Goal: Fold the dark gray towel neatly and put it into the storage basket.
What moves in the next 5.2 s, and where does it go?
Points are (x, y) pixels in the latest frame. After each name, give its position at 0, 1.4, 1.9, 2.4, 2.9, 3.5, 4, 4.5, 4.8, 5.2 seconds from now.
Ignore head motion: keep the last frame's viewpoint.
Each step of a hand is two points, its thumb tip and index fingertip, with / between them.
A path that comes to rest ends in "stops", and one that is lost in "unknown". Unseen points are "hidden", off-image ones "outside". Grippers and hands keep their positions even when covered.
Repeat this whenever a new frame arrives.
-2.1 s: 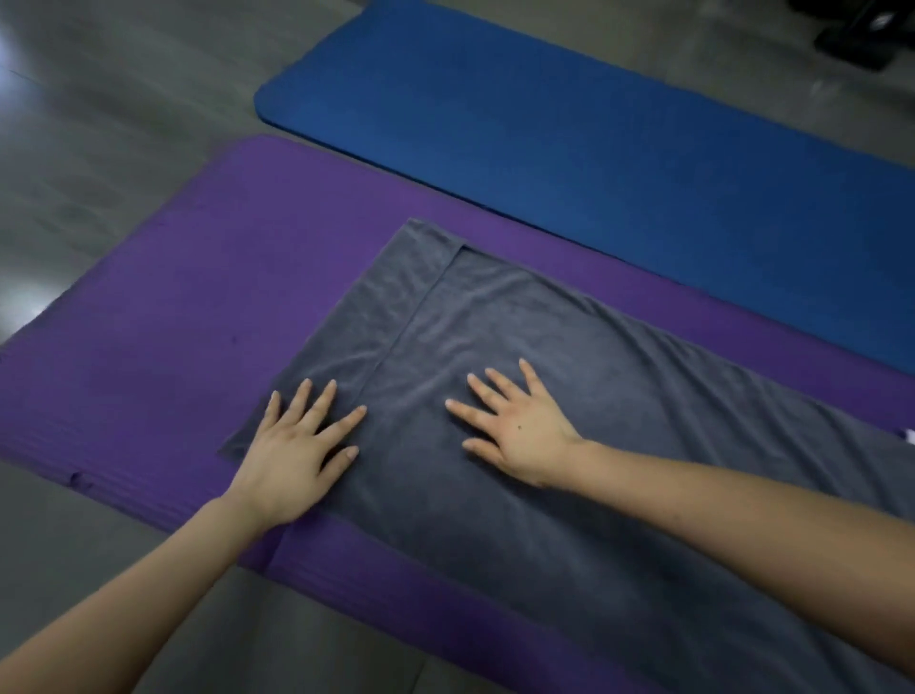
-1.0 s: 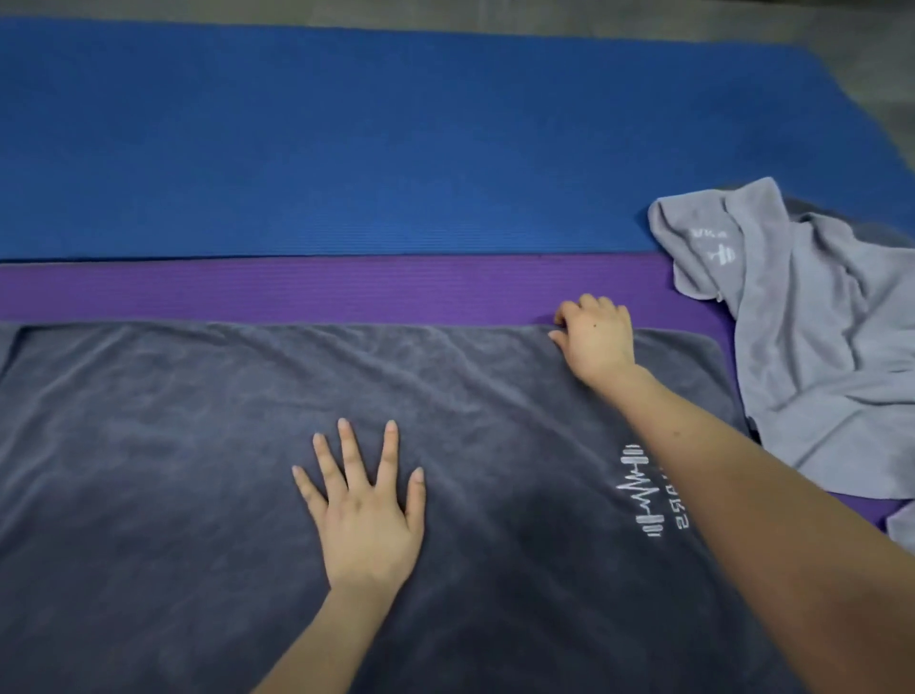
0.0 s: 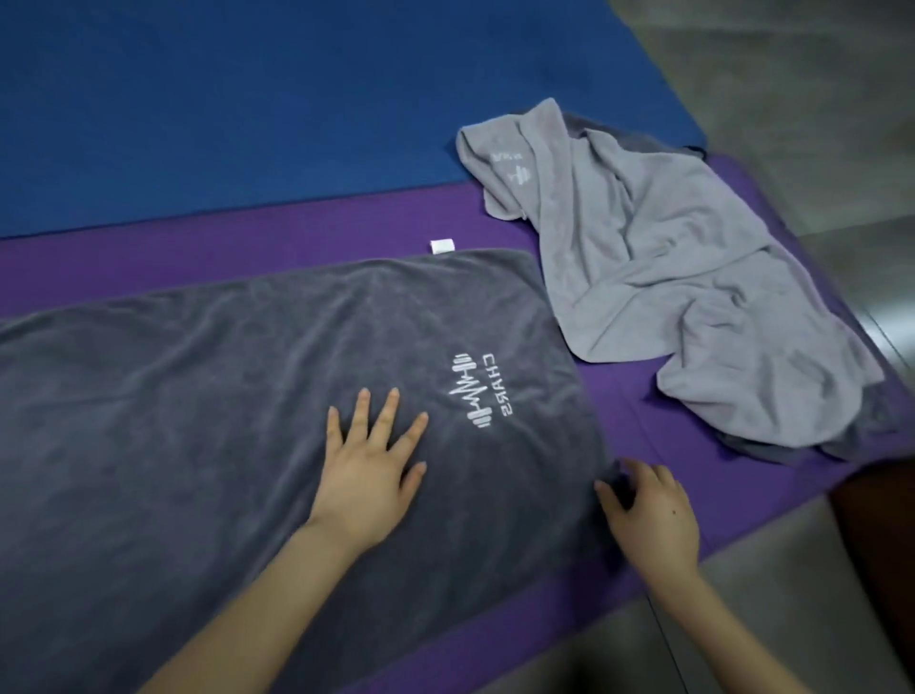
dark gray towel: (214, 472) (112, 541) (11, 559) outside outside outside outside outside outside hidden
left hand: (415, 467)/(405, 440) (402, 535)/(393, 534) (282, 620)/(251, 628) outside outside outside outside unknown
right hand: (599, 487)/(620, 474) (362, 257)/(362, 241) (264, 189)/(266, 182) outside outside outside outside outside unknown

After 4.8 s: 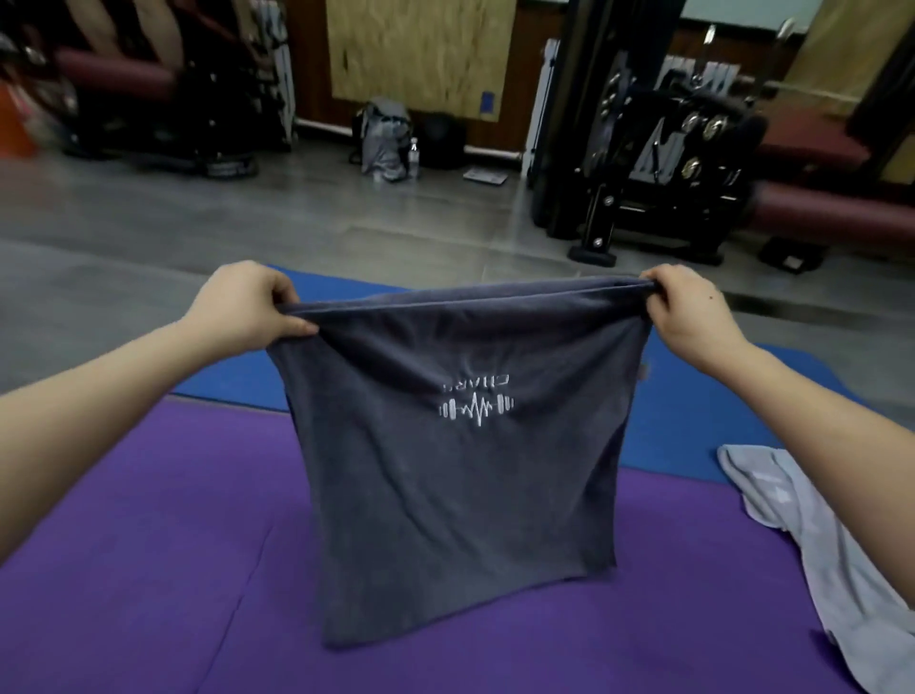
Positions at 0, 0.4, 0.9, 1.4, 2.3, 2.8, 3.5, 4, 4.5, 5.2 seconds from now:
dark gray towel: (465, 451) (529, 334) (519, 592) (508, 650) (500, 602) (499, 603) (513, 626) (510, 632) (510, 618) (492, 615)
left hand: (319, 328)/(291, 321) (366, 254)/(345, 236) (340, 651)/(348, 633) (364, 619)/(361, 611) (405, 553)/(392, 539) (344, 668)/(373, 646) (387, 549)/(391, 547) (370, 573)/(335, 579) (420, 480)/(398, 467) outside
right hand: (654, 292)/(639, 285) (736, 244)/(715, 233) (719, 652)/(711, 646) (683, 655)/(677, 649) (608, 601)/(613, 580) outside/(622, 670) (647, 616)/(641, 611) (642, 613)/(648, 601) outside outside

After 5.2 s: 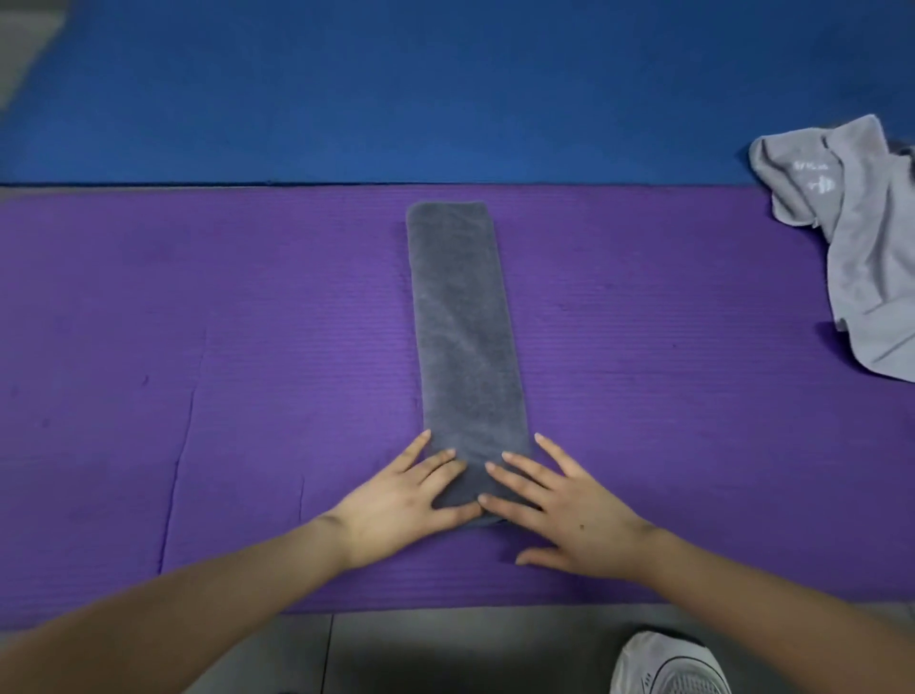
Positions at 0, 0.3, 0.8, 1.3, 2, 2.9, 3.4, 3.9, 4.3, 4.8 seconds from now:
dark gray towel: (466, 358) (467, 357) (457, 319) (452, 307) (461, 351) (460, 341) (454, 325) (480, 322) outside hidden
left hand: (431, 497)/(474, 489) (456, 503)/(481, 471) (444, 335)/(440, 328) (451, 389)/(453, 329) (430, 451)/(470, 370) (426, 312)/(402, 276) (427, 302)/(397, 284) (449, 279)/(422, 255) unknown
right hand: (514, 551)/(484, 491) (518, 560)/(486, 459) (477, 377)/(491, 311) (457, 317)/(476, 277) (505, 463)/(465, 362) (478, 324)/(497, 282) (460, 327)/(482, 281) (487, 324)/(512, 264) unknown

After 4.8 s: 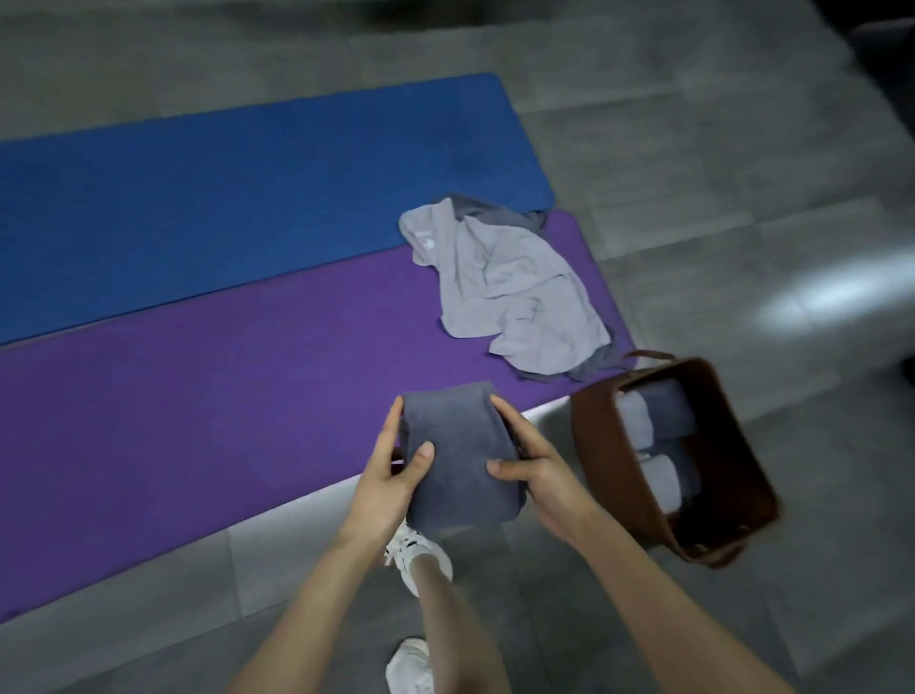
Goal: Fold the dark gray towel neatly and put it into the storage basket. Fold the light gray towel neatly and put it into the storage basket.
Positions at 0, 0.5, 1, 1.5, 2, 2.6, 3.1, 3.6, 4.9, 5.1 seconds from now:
dark gray towel: (459, 455) (686, 499) (751, 481) (717, 460) (688, 461) (691, 460) (689, 467) (689, 467) hidden hidden
left hand: (433, 439)/(403, 391) (705, 490)/(635, 444) (751, 475)/(712, 447) (713, 457)/(681, 436) (687, 460)/(658, 440) (690, 469)/(666, 442) (715, 454)/(694, 440) (605, 417)/(590, 402) (449, 315)/(446, 313) (437, 319)/(436, 319)
right hand: (481, 470)/(483, 401) (709, 510)/(693, 450) (780, 492)/(758, 443) (729, 475)/(720, 426) (703, 472)/(696, 431) (706, 473)/(700, 430) (761, 459)/(748, 416) (689, 402)/(684, 370) (496, 345)/(496, 342) (493, 344)/(493, 344)

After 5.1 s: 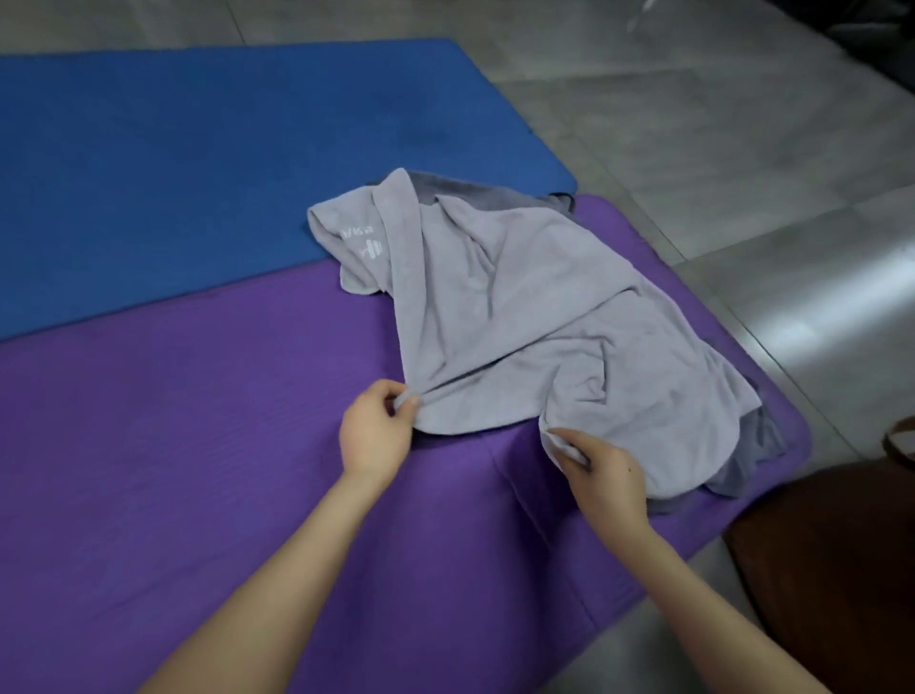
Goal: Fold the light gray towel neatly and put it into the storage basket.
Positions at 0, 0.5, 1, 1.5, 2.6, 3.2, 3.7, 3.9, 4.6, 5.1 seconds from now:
light gray towel: (536, 329) (342, 440) (112, 626) (94, 617) outside (67, 666) outside outside outside outside
left hand: (413, 395)/(411, 396) outside outside outside unknown
right hand: (554, 440)/(551, 438) (455, 471)/(441, 465) (289, 450)/(281, 457) (128, 590)/(117, 573) (258, 353)/(232, 380) (371, 506)/(390, 451) (460, 583)/(443, 535) (358, 553)/(374, 516) (288, 597)/(266, 552) outside

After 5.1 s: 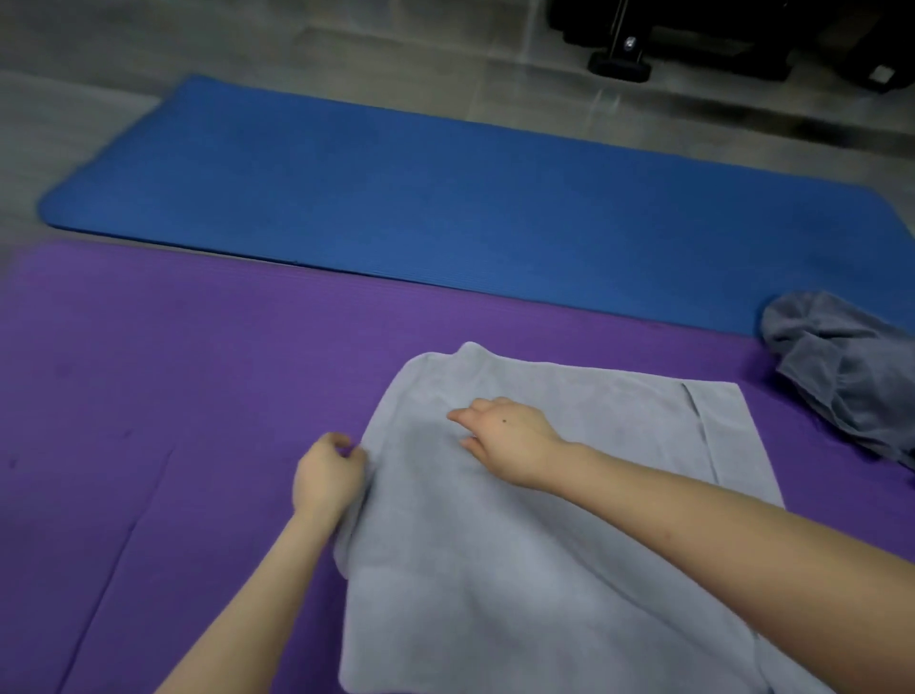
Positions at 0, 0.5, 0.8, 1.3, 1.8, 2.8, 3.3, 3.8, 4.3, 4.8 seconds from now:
light gray towel: (565, 529) (546, 510) (570, 529) (574, 530) (505, 517) (544, 523) (545, 532) (451, 493) (356, 484) (362, 476)
left hand: (356, 449)/(345, 440) (424, 474)/(427, 460) (393, 479)/(403, 469) (401, 483)/(402, 475) (382, 409)/(384, 321) (399, 380)/(402, 377) (373, 429)/(345, 429) (188, 428)/(106, 410) outside (184, 405)/(179, 389)
right hand: (460, 430)/(450, 407) (437, 420)/(443, 424) (557, 496)/(558, 504) (408, 447)/(417, 451) (425, 381)/(383, 385) (450, 410)/(450, 399) (447, 449)/(433, 424) (336, 187)/(350, 191) (224, 343)/(177, 292) (385, 393)/(392, 367)

